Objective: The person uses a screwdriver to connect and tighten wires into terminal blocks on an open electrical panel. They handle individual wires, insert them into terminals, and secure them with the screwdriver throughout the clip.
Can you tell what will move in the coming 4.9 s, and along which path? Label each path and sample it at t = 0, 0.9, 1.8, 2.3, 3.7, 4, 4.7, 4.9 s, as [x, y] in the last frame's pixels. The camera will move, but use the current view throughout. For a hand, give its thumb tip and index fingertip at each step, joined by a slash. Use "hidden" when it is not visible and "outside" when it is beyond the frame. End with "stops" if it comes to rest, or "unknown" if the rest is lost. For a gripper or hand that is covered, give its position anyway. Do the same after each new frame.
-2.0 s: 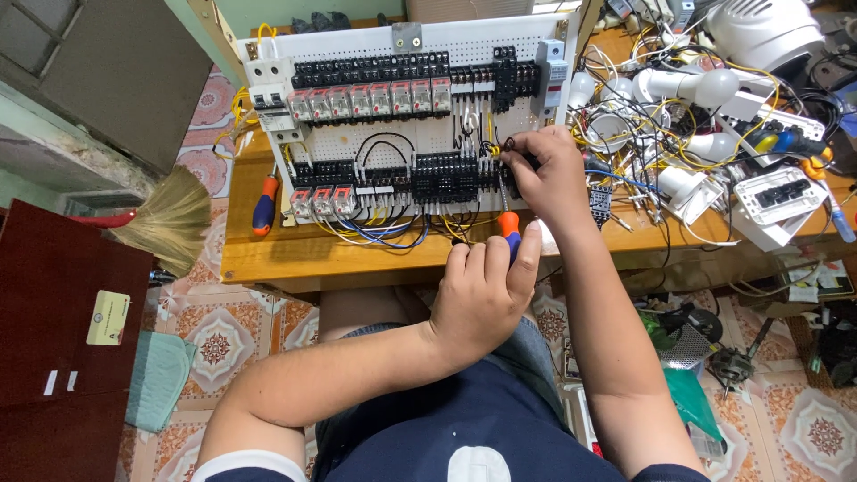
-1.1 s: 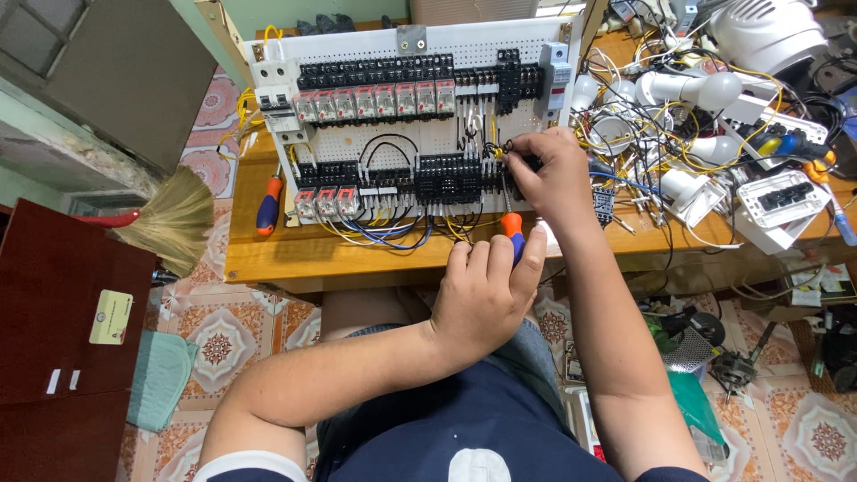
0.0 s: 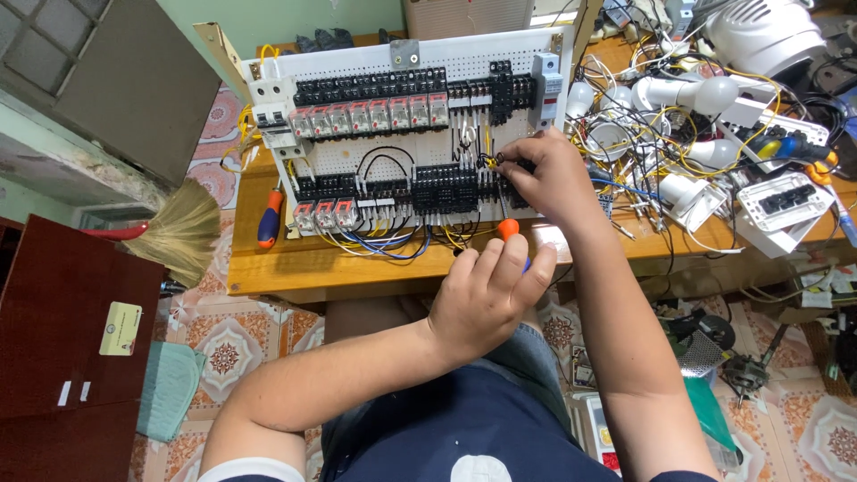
left hand: [529, 272]/[549, 246] [540, 273]/[546, 232] [534, 287]/[549, 255] [535, 298]/[548, 278] [510, 296]/[538, 284] [505, 294]/[538, 291] [510, 299]/[536, 282] [511, 289]/[543, 289]

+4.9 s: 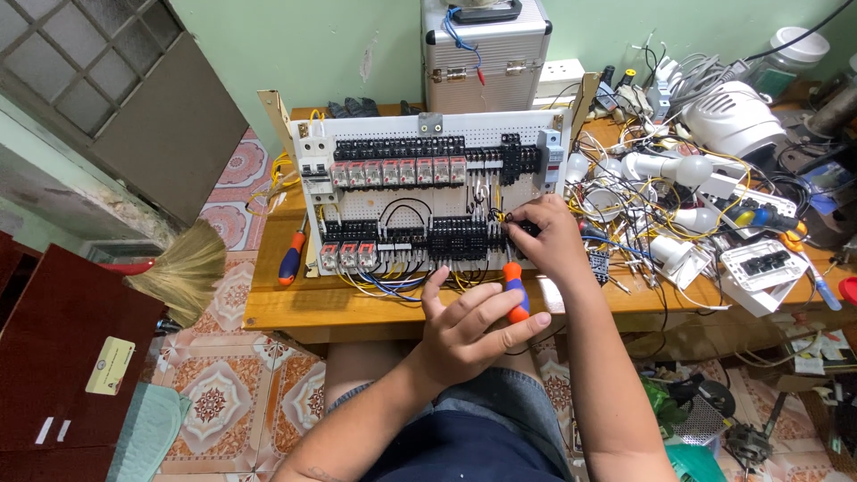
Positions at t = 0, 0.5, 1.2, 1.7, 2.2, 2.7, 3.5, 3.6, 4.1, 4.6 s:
orange and blue screwdriver: [512, 272] [511, 273] [510, 271] [513, 276] [521, 286] [516, 279] [511, 284] [501, 283] [192, 269] [211, 284]
left hand: [517, 326]/[548, 325] [522, 326]/[546, 325] [517, 316]/[543, 312] [520, 324]/[547, 317] [543, 340]/[568, 342] [532, 331]/[558, 332] [530, 340]/[551, 340] [510, 330]/[534, 330] [215, 301]/[205, 265] [255, 284]/[234, 272]
right hand: [511, 228]/[512, 222] [510, 228]/[512, 222] [510, 230]/[511, 222] [509, 229]/[511, 222] [510, 229]/[511, 222] [511, 229]/[513, 222] [510, 228]/[512, 221] [512, 230]/[514, 223] [539, 218]/[535, 202] [613, 197]/[626, 188]

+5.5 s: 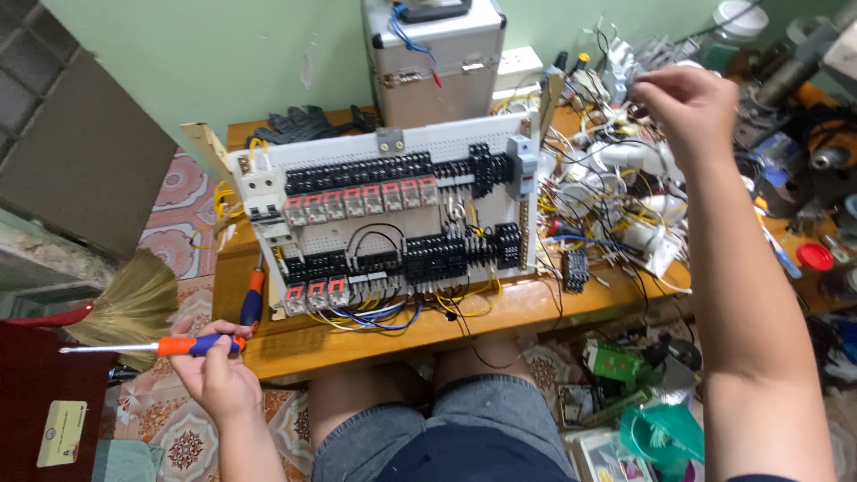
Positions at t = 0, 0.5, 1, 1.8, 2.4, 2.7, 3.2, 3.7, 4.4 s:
orange and blue screwdriver: [174, 347] [178, 344] [182, 345] [186, 345] [187, 345] [190, 343] stops
left hand: [225, 340]/[192, 323] [227, 338]/[195, 319] [232, 339]/[200, 327] [233, 340]/[205, 327] [237, 339]/[207, 325] [236, 337]/[209, 324] [241, 338]/[205, 322] [242, 335]/[206, 321] [240, 338]/[212, 322]
right hand: [631, 87]/[634, 78] [594, 166]/[582, 170] [597, 187]/[593, 185] [603, 145]/[590, 137] [555, 192]/[563, 187] [560, 198]/[554, 193] [554, 206]/[563, 199] [591, 153]/[598, 141] [599, 141]/[607, 130]

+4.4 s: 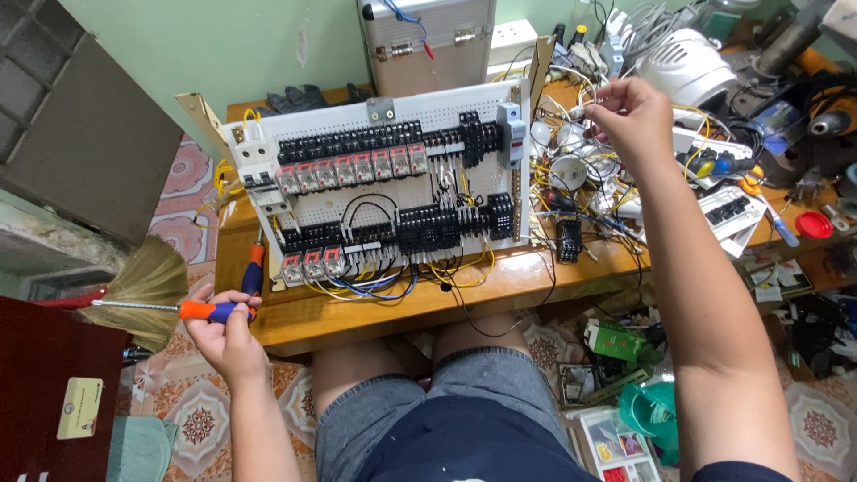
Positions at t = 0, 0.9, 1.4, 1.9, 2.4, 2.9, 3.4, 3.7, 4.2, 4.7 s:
orange and blue screwdriver: [194, 309] [197, 313] [196, 315] [198, 314] [200, 324] [365, 368] [387, 372] [384, 356] [381, 351] [397, 353]
short red wire with white ferrules: hidden hidden hidden hidden [579, 160] [411, 357] [421, 363] [427, 368] [432, 340] [438, 337]
left hand: [239, 307]/[212, 292] [245, 308]/[209, 293] [239, 311]/[213, 295] [242, 311]/[214, 295] [226, 311]/[220, 307] [398, 361]/[406, 357] [420, 364]/[419, 368] [416, 352]/[418, 360] [419, 343]/[415, 338] [437, 345]/[429, 342]
right hand: [589, 109]/[596, 98] [542, 177]/[541, 166] [542, 172]/[541, 156] [558, 119]/[561, 121] [570, 166]/[579, 165] [427, 363]/[422, 358] [429, 384]/[428, 371] [434, 383]/[433, 373] [444, 356]/[442, 346] [442, 342]/[442, 333]

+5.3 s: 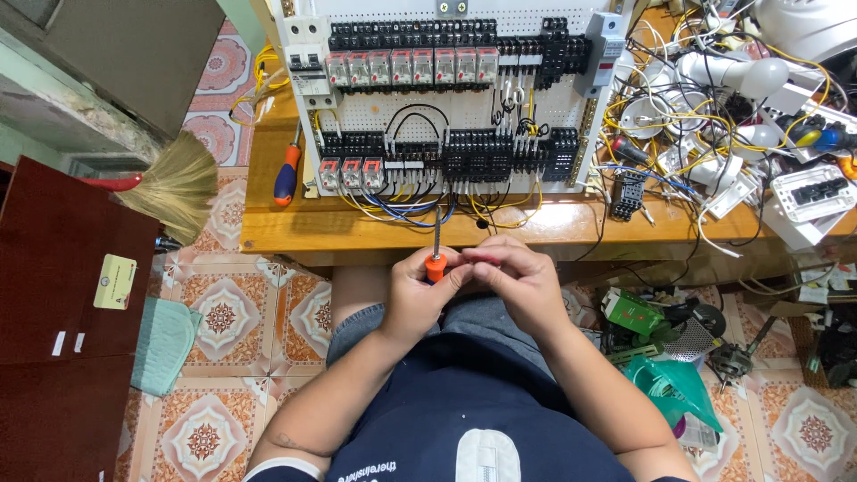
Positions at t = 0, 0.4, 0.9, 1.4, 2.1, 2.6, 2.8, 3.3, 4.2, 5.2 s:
orange and blue screwdriver: [435, 265] [411, 199] [412, 194] [435, 180] [452, 169] [449, 181] [447, 178] [447, 175] [454, 187] [451, 181]
short red wire with white ferrules: [479, 258] [489, 138] [459, 117] stops
left hand: [475, 266]/[467, 260] [401, 218]/[400, 195] [407, 213]/[411, 201] [433, 204]/[433, 190] [469, 208]/[473, 195] [480, 217]/[473, 175] [470, 206]/[464, 186] [491, 215]/[477, 153] [469, 220]/[460, 170] [457, 214]/[450, 167]
right hand: [472, 266]/[470, 251] [478, 151]/[482, 133] [449, 128]/[449, 113] [447, 134]/[448, 121] [448, 133]/[449, 119] [449, 133]/[449, 118] [451, 135]/[448, 119] [449, 132]/[448, 115] [455, 126]/[446, 114] [447, 133]/[447, 118]

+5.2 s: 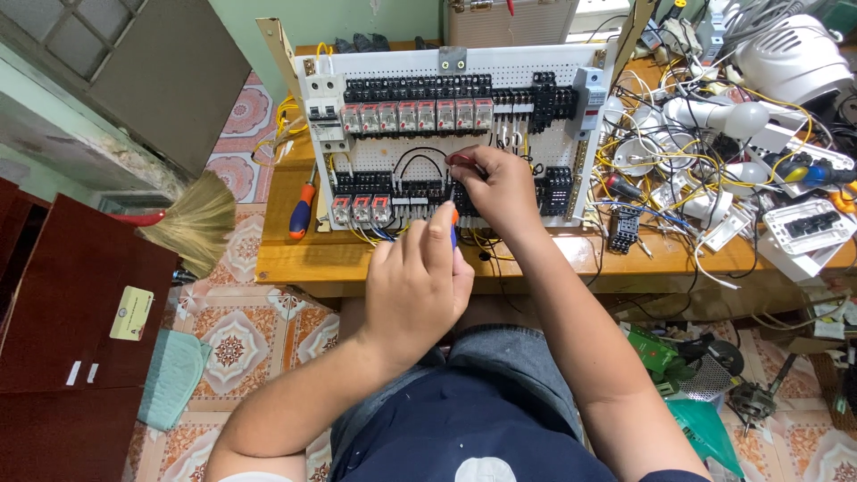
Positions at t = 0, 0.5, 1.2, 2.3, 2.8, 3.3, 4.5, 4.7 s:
left hand: [458, 246]/[452, 204] [465, 253]/[457, 208] [471, 262]/[467, 209] [468, 249]/[442, 191] [463, 247]/[445, 191] [461, 252]/[451, 196] [456, 252]/[438, 198] [454, 254]/[446, 208]

